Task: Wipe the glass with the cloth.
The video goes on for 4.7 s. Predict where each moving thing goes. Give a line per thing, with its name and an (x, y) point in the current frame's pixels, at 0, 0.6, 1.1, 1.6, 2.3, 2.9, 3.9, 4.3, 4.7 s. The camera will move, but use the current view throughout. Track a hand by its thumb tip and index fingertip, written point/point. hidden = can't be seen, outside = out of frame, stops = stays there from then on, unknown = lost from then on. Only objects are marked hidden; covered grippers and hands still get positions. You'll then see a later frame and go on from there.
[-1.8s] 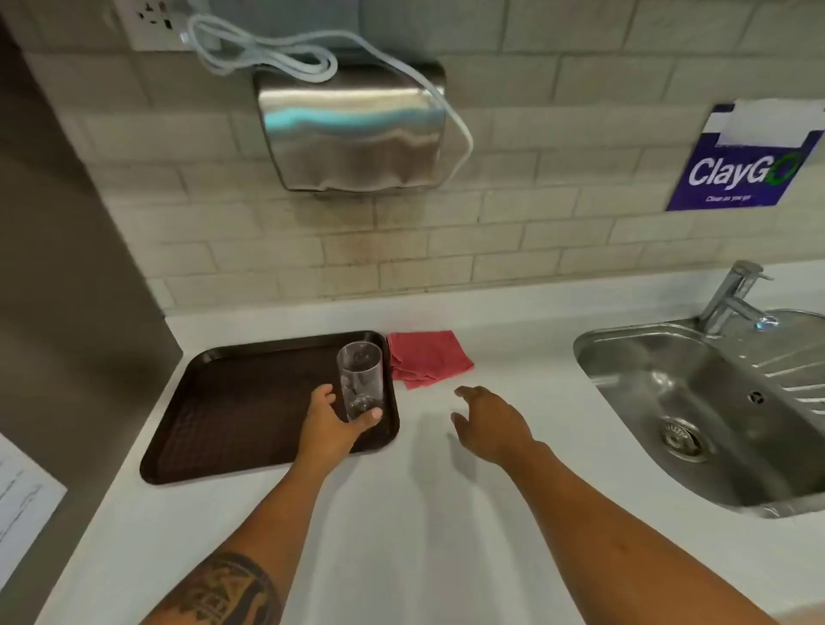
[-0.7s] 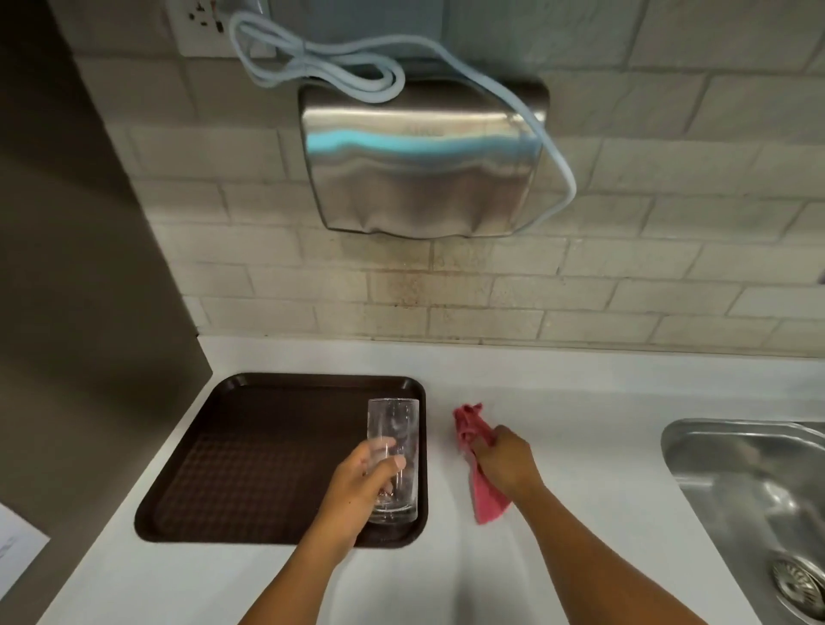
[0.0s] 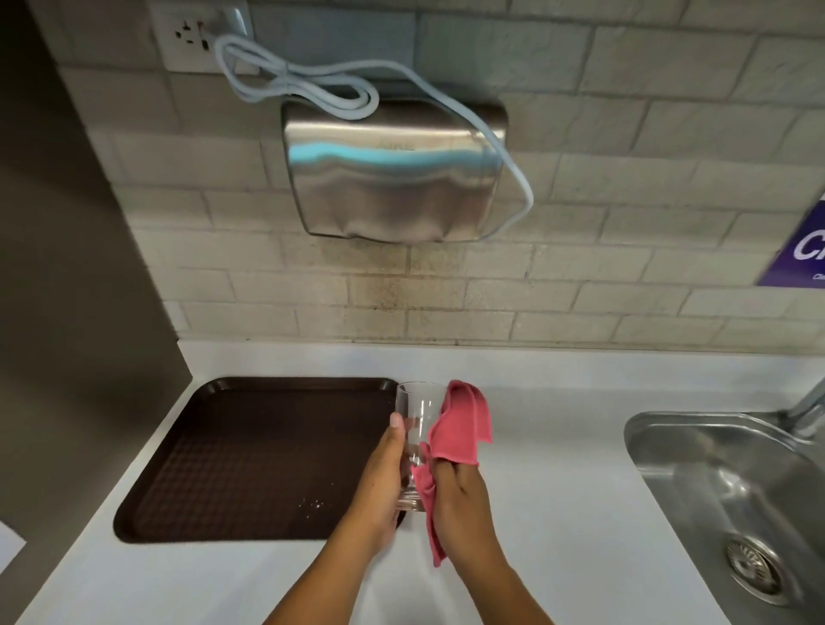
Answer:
clear drinking glass: (416, 445) (403, 413) (414, 430) (414, 418) (411, 421) (415, 443) (418, 430) (416, 427) (413, 413)
pink cloth: (452, 445) (423, 460) (440, 422) (415, 444) (434, 480) (431, 414) (452, 464) (437, 415) (444, 462)
left hand: (402, 416)/(430, 421) (384, 399)/(415, 408) (395, 398)/(431, 407) (408, 420)/(432, 437) (384, 391)/(419, 410) (401, 410)/(440, 415) (391, 402)/(420, 414) (399, 414)/(438, 414) (381, 383)/(418, 398)
right hand: (437, 456)/(422, 484) (403, 496)/(410, 458) (428, 390)/(415, 384) (390, 478)/(413, 419) (431, 466)/(409, 459) (413, 407)/(429, 362) (422, 502)/(423, 491) (409, 439)/(434, 394) (435, 439)/(412, 443)

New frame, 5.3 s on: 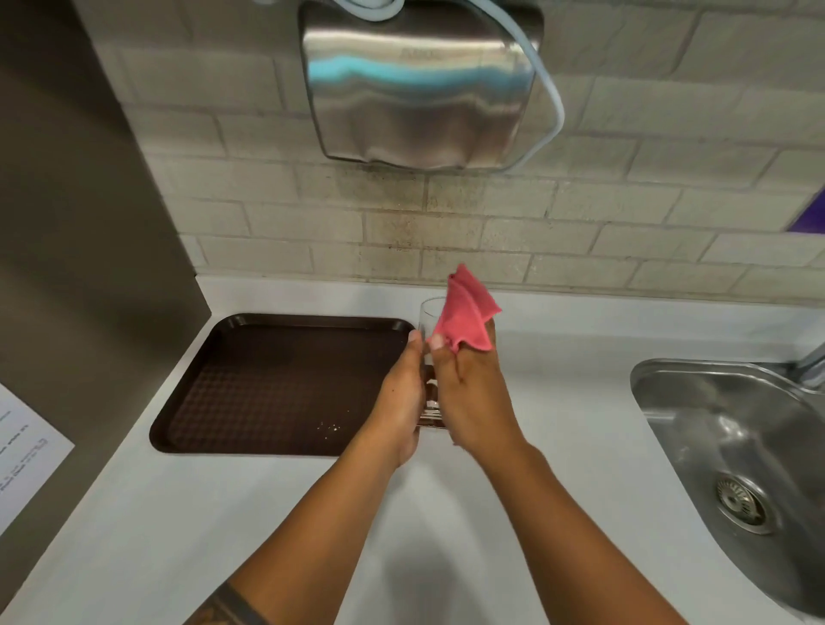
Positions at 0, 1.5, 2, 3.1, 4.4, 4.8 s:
clear drinking glass: (432, 361) (450, 351) (443, 345) (442, 347) (452, 361) (454, 342)
pink cloth: (465, 316) (481, 385) (472, 375) (473, 391) (488, 323) (486, 378)
left hand: (414, 334)/(453, 341) (414, 330)/(437, 349) (428, 310)/(438, 326) (420, 320)/(445, 334) (428, 321)/(459, 330) (418, 312)/(452, 325)
right hand: (438, 333)/(436, 320) (437, 379)/(459, 355) (446, 394)/(451, 364) (439, 411)/(446, 383) (464, 304)/(447, 308) (429, 374)/(474, 326)

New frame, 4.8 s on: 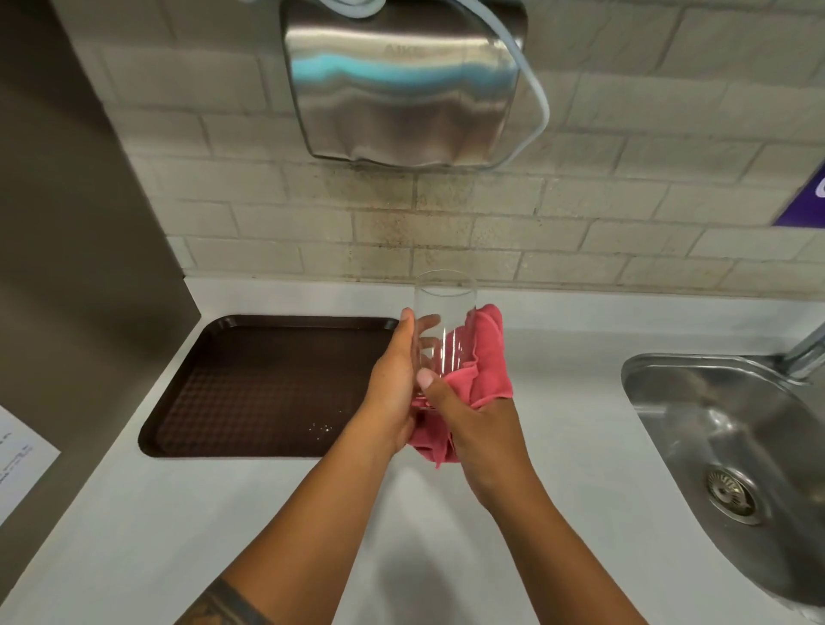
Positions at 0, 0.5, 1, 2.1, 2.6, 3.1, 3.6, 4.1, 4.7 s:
clear drinking glass: (443, 340) (442, 336) (432, 344) (442, 341) (444, 336) (446, 332) (460, 325) (450, 311) (437, 328)
pink cloth: (474, 376) (479, 357) (459, 305) (483, 298) (458, 319) (489, 341) (495, 349) (467, 350) (469, 378)
left hand: (407, 311)/(442, 324) (425, 311)/(448, 320) (431, 309)/(461, 309) (430, 299)/(463, 309) (433, 315)/(471, 307) (415, 303)/(448, 314) (441, 299)/(453, 301) (425, 308)/(449, 315) (406, 298)/(422, 293)
right hand: (418, 373)/(461, 324) (436, 369)/(455, 357) (434, 309)/(478, 261) (450, 302)/(439, 280) (429, 325)/(493, 262) (440, 338)/(459, 304) (442, 367)/(447, 348) (426, 364)/(452, 300) (432, 390)/(434, 354)

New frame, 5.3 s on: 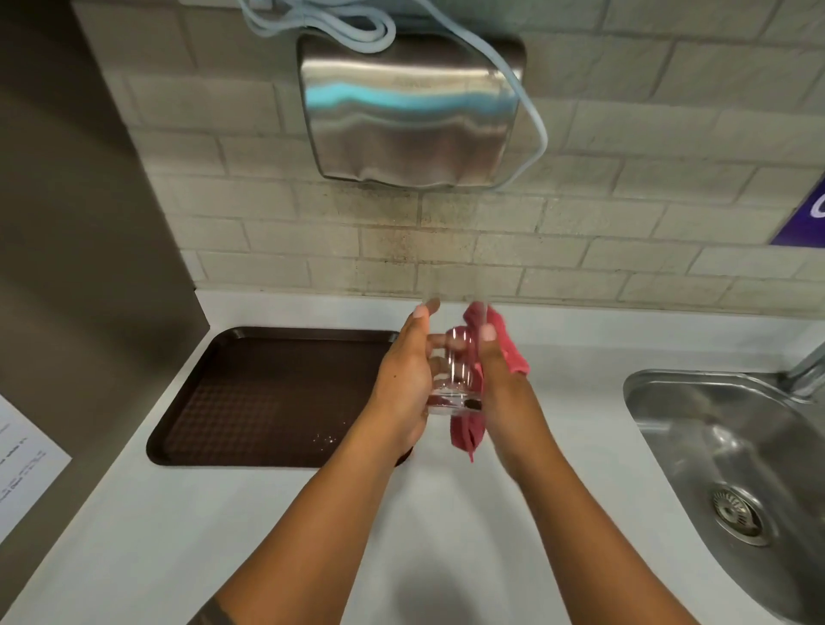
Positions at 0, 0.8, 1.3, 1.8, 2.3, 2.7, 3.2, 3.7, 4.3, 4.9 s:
clear drinking glass: (458, 343) (454, 362) (442, 346) (442, 362) (461, 421) (471, 398) (465, 373) (458, 353) (436, 346) (434, 363)
pink cloth: (487, 365) (493, 401) (458, 390) (483, 399) (465, 313) (445, 312) (508, 314) (459, 362) (443, 359) (460, 336)
left hand: (420, 308)/(439, 299) (436, 331)/(445, 333) (439, 329)/(451, 349) (419, 318)/(443, 330) (457, 341)/(486, 345) (448, 347)/(465, 348) (431, 324)/(474, 343) (435, 323)/(473, 351) (408, 320)/(448, 345) (402, 321)/(439, 334)
right hand: (486, 324)/(457, 319) (436, 408)/(472, 367) (417, 399)/(448, 345) (461, 388)/(461, 347) (442, 308)/(446, 302) (428, 284)/(436, 309) (557, 272)/(525, 283) (448, 382)/(453, 322) (422, 383)/(439, 323) (449, 329)/(474, 288)

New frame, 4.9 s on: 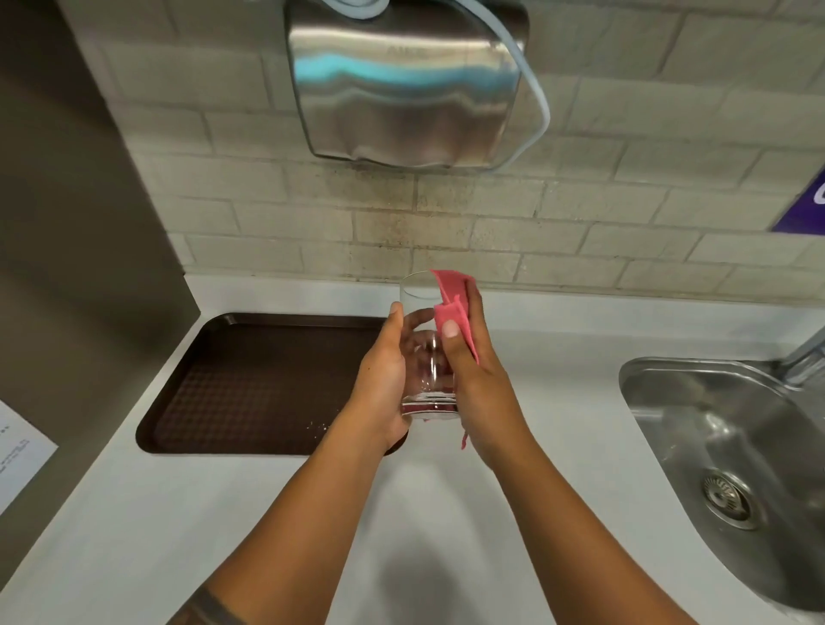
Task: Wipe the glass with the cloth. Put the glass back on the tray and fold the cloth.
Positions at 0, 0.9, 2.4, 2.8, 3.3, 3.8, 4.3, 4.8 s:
clear drinking glass: (429, 350) (437, 323) (437, 335) (432, 370) (423, 339) (388, 354) (374, 381) (377, 385)
pink cloth: (456, 322) (452, 350) (449, 350) (456, 321) (460, 380) (488, 402) (479, 377) (476, 388)
left hand: (396, 307)/(434, 320) (412, 300)/(437, 314) (408, 286)/(446, 323) (420, 312)/(461, 339) (413, 280)/(430, 315) (414, 369)/(384, 325) (401, 404)/(366, 356) (455, 358)/(461, 340)
right hand: (445, 316)/(471, 273) (426, 374)/(433, 315) (437, 372)/(467, 310) (436, 337)/(460, 278) (453, 360)/(434, 368) (484, 391)/(482, 370) (482, 378)/(482, 332) (539, 297)/(466, 320)

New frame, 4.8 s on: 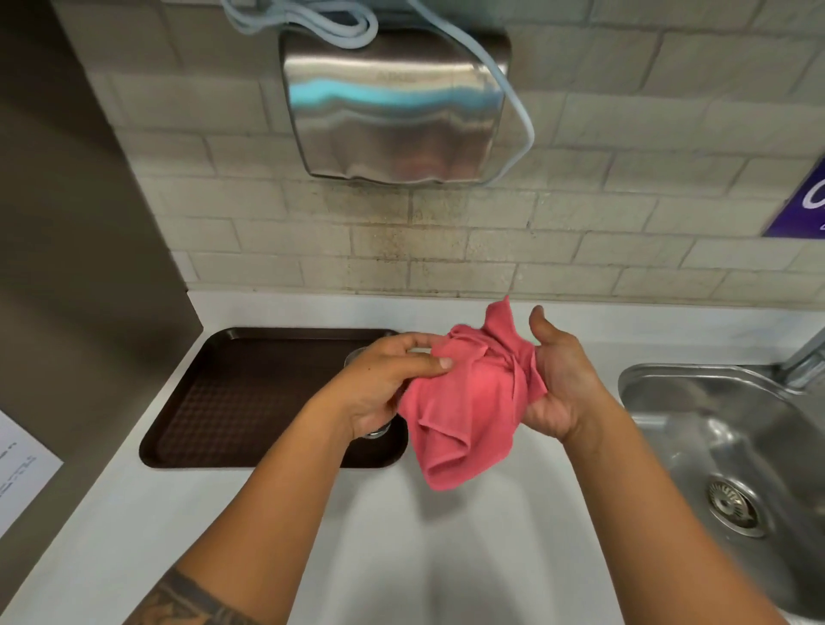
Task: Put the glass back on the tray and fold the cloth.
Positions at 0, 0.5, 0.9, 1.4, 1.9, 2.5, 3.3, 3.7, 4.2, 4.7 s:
pink cloth: (470, 397) (475, 369) (470, 359) (462, 314) (458, 334) (474, 388) (452, 418) (453, 400) (450, 361) (447, 346)
left hand: (449, 368)/(455, 350) (444, 348)/(449, 353) (429, 310)/(443, 328) (427, 304)/(412, 268) (427, 311)/(440, 319) (458, 343)/(474, 352) (436, 452)/(430, 413) (442, 434)/(433, 392) (442, 384)/(428, 354) (438, 368)/(427, 338)
right hand: (530, 306)/(460, 331) (481, 356)/(458, 338) (509, 303)/(471, 310) (487, 309)/(504, 218) (502, 334)/(482, 277) (522, 369)/(488, 353) (488, 420)/(477, 405) (444, 435)/(448, 400) (449, 392)/(450, 358) (451, 378)/(444, 343)

